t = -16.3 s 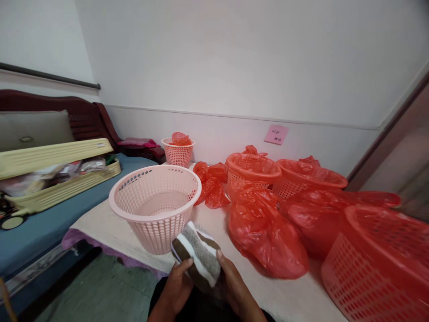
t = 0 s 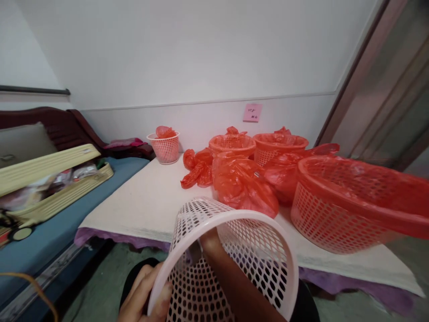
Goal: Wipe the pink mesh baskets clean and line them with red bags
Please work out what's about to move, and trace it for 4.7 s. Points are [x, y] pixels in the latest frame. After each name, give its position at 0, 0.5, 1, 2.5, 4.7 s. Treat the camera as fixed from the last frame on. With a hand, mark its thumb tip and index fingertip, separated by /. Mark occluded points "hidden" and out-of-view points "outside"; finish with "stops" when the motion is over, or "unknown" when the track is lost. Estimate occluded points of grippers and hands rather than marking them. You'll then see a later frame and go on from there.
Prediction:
large pale pink mesh basket: hidden [213, 249] [215, 250] [216, 227] [208, 240]
brown, grey and white striped cloth: [194, 250] [172, 277] [189, 256] hidden [171, 264]
right hand: [193, 219]/[191, 214] [172, 301]/[167, 292] [208, 257]/[200, 249] unknown

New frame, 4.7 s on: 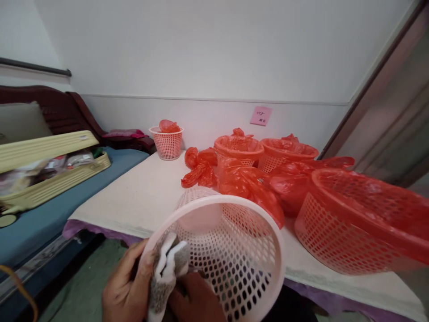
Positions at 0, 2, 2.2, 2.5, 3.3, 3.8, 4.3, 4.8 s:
large pale pink mesh basket: [213, 252] [214, 252] [213, 254] [218, 251] [206, 241] [204, 237] [205, 246] [210, 250]
brown, grey and white striped cloth: [168, 272] [174, 267] [193, 264] [190, 267] [184, 273] [185, 269] [190, 256] [194, 247]
left hand: [152, 253]/[153, 240] [160, 250]/[164, 234] [158, 246]/[164, 229] [178, 256]/[187, 237] [169, 223]/[176, 209] [170, 209]/[171, 201] [150, 244]/[154, 227] [166, 256]/[173, 238]
right hand: [172, 289]/[171, 276] [174, 284]/[168, 270] [198, 281]/[191, 275] [188, 266]/[183, 255] [187, 295]/[185, 285] [190, 287]/[183, 270] unknown

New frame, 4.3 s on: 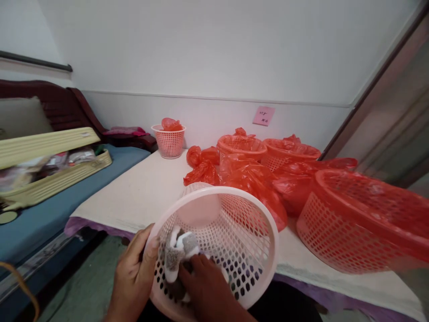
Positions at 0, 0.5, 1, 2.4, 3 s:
large pale pink mesh basket: [213, 245] [220, 249] [218, 246] [218, 252] [218, 247]
brown, grey and white striped cloth: [195, 255] [198, 246] [188, 266] [189, 252] [189, 256]
left hand: [158, 242]/[162, 226] [175, 254]/[182, 236] [172, 238]/[178, 223] [177, 250]/[184, 236] [174, 242]/[181, 227]

